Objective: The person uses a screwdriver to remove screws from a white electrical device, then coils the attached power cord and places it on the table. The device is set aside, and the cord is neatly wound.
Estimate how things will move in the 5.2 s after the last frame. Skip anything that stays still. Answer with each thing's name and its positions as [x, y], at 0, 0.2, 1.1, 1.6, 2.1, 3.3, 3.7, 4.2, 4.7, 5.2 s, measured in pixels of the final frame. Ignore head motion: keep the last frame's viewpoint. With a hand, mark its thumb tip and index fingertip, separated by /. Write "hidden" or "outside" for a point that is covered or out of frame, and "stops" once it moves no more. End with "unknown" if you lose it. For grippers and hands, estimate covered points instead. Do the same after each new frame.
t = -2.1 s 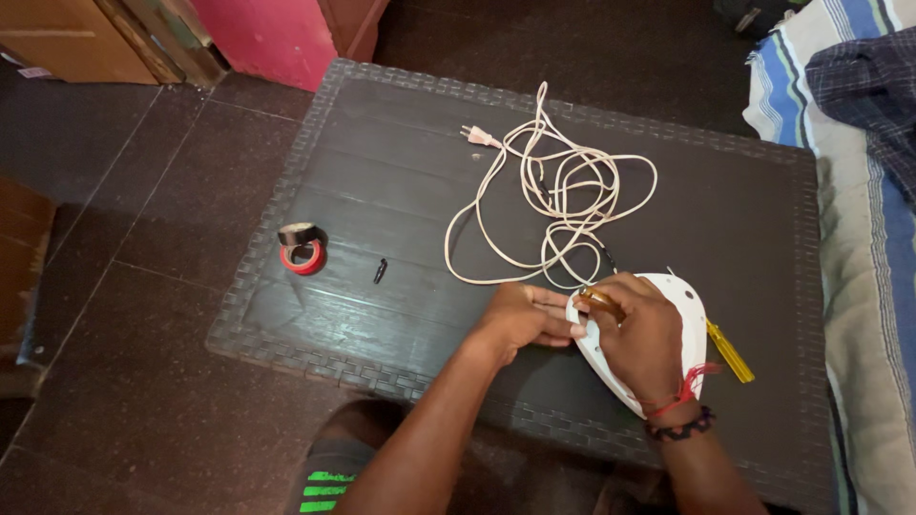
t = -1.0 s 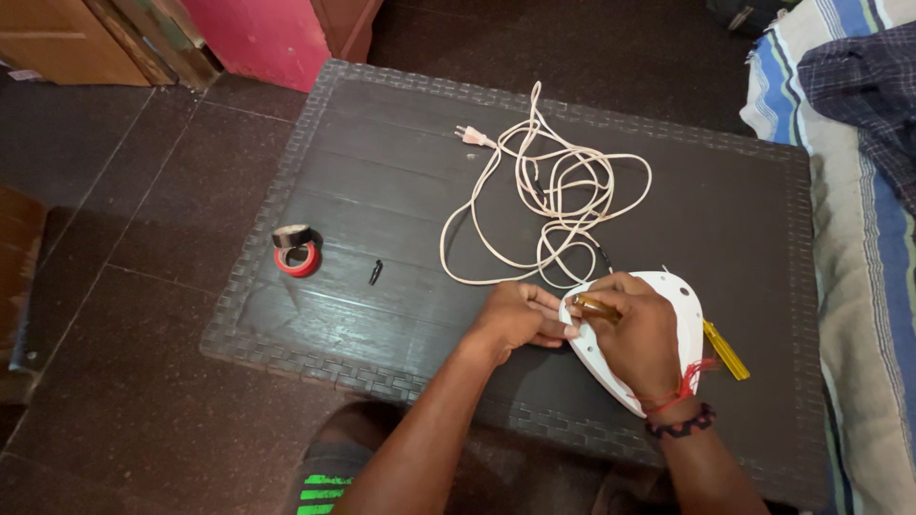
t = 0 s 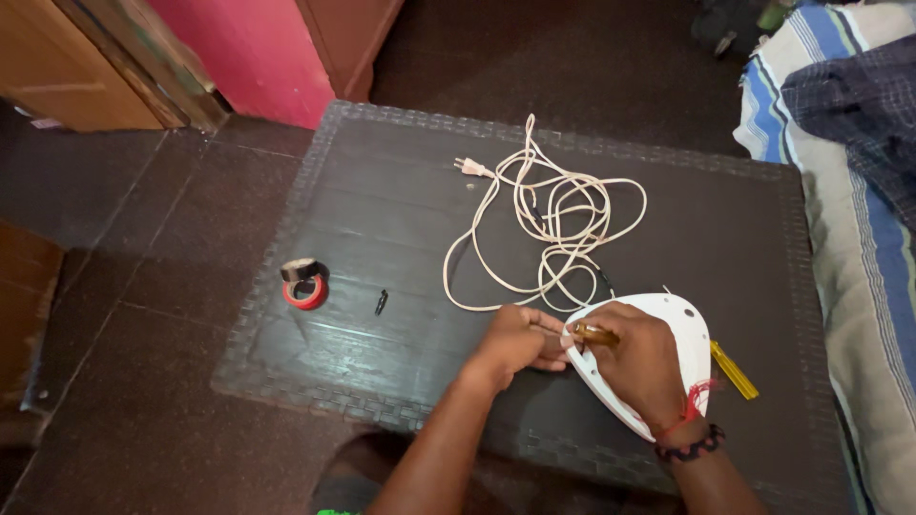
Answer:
amber-handled tester screwdriver: [591, 333] [591, 336] [630, 305] [614, 306] [612, 306] [589, 316] [576, 318] [581, 314] [580, 319] [592, 311]
left hand: [569, 338]/[563, 334] [567, 340]/[563, 335] [557, 321]/[560, 334] [558, 330]/[559, 332] [556, 332]/[559, 332] [557, 329]/[559, 331] [550, 331]/[558, 331] [562, 342]/[560, 333] stops
right hand: [586, 337]/[574, 325] [586, 338]/[572, 327] [620, 305]/[645, 261] [607, 303]/[629, 259] [603, 302]/[626, 260] [593, 312]/[596, 269] [582, 313]/[576, 282] [589, 311]/[587, 285] [582, 312]/[584, 276] [596, 307]/[597, 272]

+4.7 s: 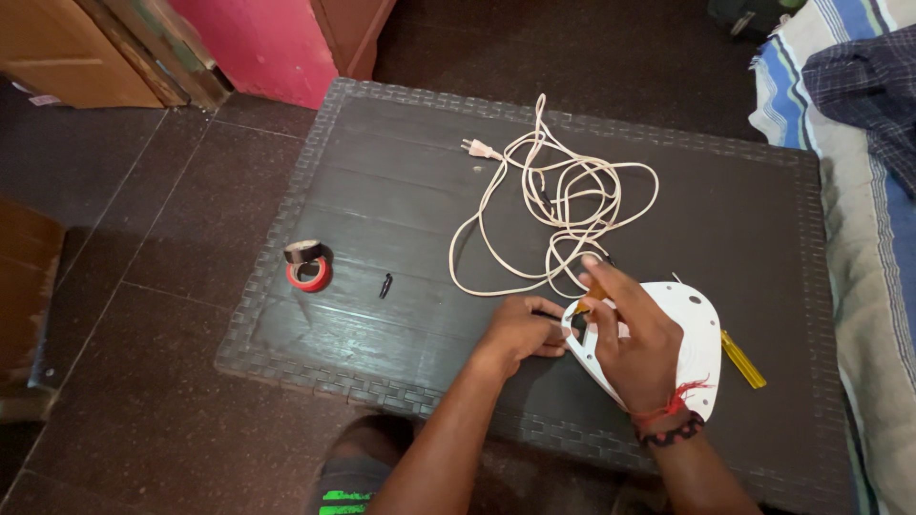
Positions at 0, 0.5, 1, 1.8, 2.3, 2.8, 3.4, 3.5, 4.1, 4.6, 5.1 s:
right hand: [591, 296]/[593, 259] [605, 292]/[608, 255] [602, 292]/[604, 256] [584, 293]/[593, 263] [572, 296]/[584, 272] [576, 301]/[586, 269] [589, 300]/[591, 263] [589, 298]/[585, 262] [595, 299]/[586, 263] stops

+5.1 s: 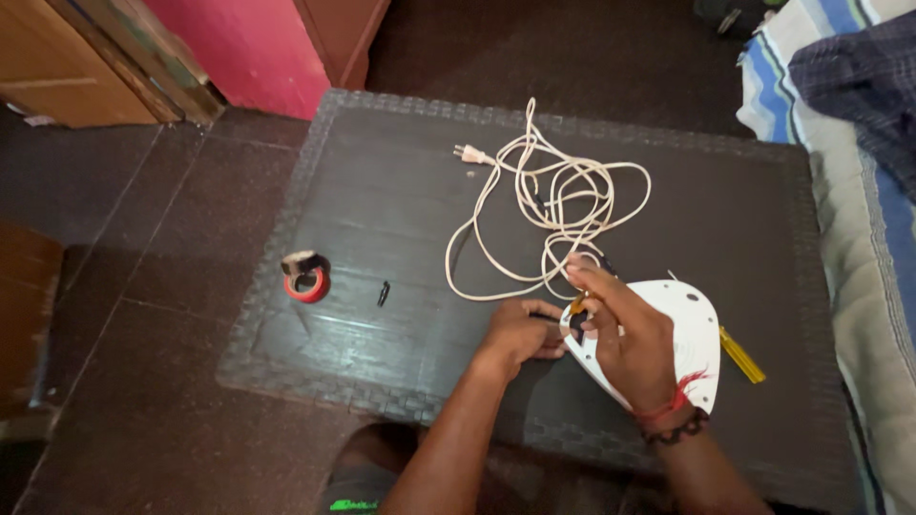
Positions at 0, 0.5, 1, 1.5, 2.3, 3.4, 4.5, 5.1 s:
white triangular extension socket with blue face: [648, 346] [649, 350] [649, 352] [649, 350] [652, 354] [648, 359] [419, 274] [379, 156]
amber-handled tester screwdriver: [580, 303] [580, 305] [595, 300] [588, 300] [601, 304] [818, 308] [723, 357] [851, 429]
left hand: [566, 328]/[565, 320] [569, 332]/[564, 324] [568, 334]/[565, 326] [570, 332]/[565, 330] [566, 334]/[566, 322] [586, 320]/[576, 328] [411, 306]/[407, 268] [370, 196]/[368, 169]
right hand: [591, 299]/[580, 270] [581, 302]/[577, 271] [576, 300]/[596, 266] [596, 296]/[594, 266] [579, 299]/[593, 276] [774, 295]/[788, 293] [637, 336]/[660, 311] [613, 379]/[627, 322]

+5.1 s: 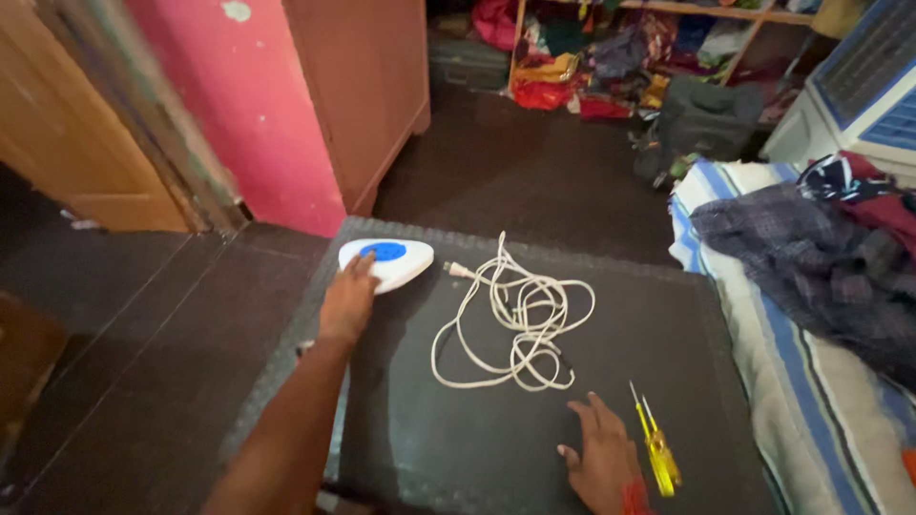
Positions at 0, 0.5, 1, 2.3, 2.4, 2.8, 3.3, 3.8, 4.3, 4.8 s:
white power cord with plug: [517, 318] [517, 318] [519, 350] [493, 349] [491, 354] [508, 365] [526, 388] [524, 383] [517, 374] [513, 384]
left hand: [376, 293]/[376, 273] [436, 350]/[429, 318] [499, 502]/[496, 441] [488, 411]/[500, 409] [469, 405]/[475, 403] [490, 456]/[490, 444] outside [453, 422]/[454, 413] [449, 395]/[467, 430] [442, 390]/[473, 442]
right hand: [567, 453]/[575, 402] [543, 426]/[541, 396] [620, 485]/[600, 460] [531, 409]/[526, 400] [545, 410]/[541, 407] [622, 451]/[611, 476] [574, 455]/[557, 486] [532, 460]/[535, 464] [538, 448]/[520, 452] [535, 437]/[523, 439]

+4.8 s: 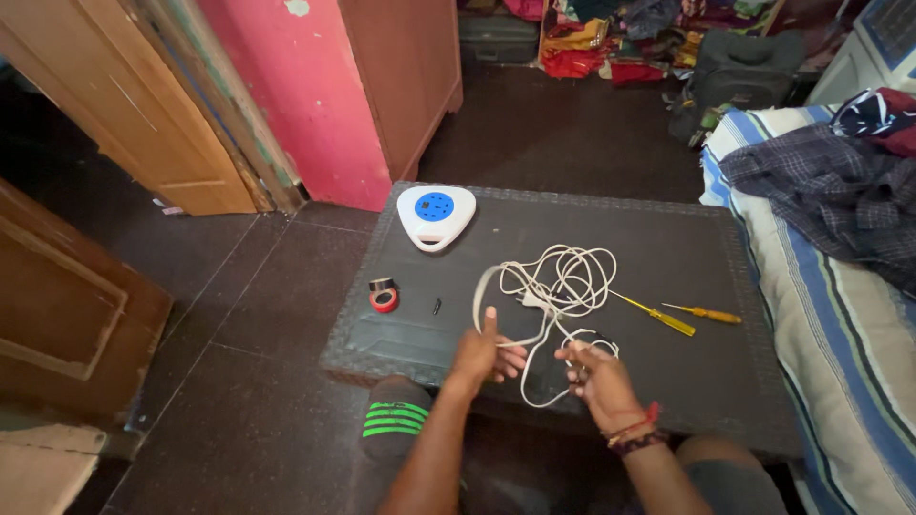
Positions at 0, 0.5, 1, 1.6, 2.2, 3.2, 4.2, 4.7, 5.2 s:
amber-handled tester screwdriver: [707, 313] [707, 313] [707, 313] [707, 313] [648, 302] [426, 262] [456, 278] stops
yellow-handled screwdriver: [663, 318] [663, 318] [663, 318] [636, 304] [640, 303] [429, 271] [454, 285] stops
white power cord with plug: [554, 308] [555, 313] [557, 306] [561, 311] [551, 305] [551, 284] [597, 334] [607, 332] [592, 323]
left hand: [495, 310]/[522, 354] [488, 331]/[499, 331] [497, 347]/[504, 351] [525, 340]/[536, 337] [508, 316]/[518, 318] [498, 299]/[499, 303] [609, 390]/[610, 376] [672, 406]/[679, 390] [690, 374]/[653, 365]
right hand: [575, 346]/[565, 350] [545, 348]/[546, 344] [546, 317]/[548, 334] [638, 312]/[636, 303] [650, 319]/[669, 318] [449, 271]/[454, 264] [664, 399]/[645, 401] [690, 408]/[684, 398] [693, 388]/[688, 404]

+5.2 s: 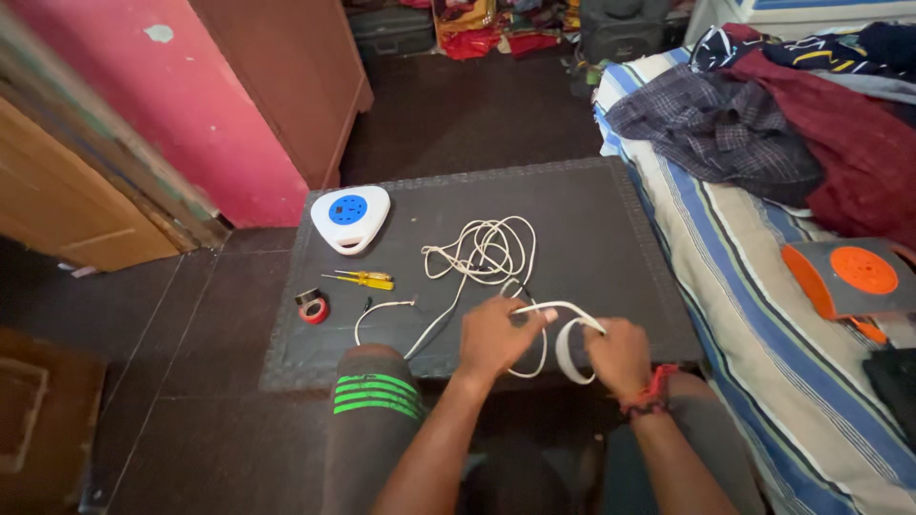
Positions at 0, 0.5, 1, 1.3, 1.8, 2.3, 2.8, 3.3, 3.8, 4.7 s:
white power cord with plug: [487, 282] [488, 280] [485, 275] [479, 273] [480, 272] [477, 273] [482, 273] [476, 265] [487, 268] [476, 267]
left hand: [557, 306]/[533, 306] [535, 299]/[530, 322] [549, 316]/[531, 342] [543, 304]/[538, 342] [530, 297]/[526, 340] [480, 259]/[487, 291] [499, 275]/[532, 286] [500, 275]/[524, 264] [516, 283]/[558, 294] [490, 264]/[512, 256]
right hand: [587, 321]/[588, 335] [554, 315]/[556, 316] [551, 327]/[549, 321] [551, 322]/[547, 300] [543, 325]/[528, 312] [520, 324]/[504, 329] [575, 296]/[588, 317] [517, 331]/[507, 314] [568, 310]/[572, 312] [509, 326]/[508, 285]

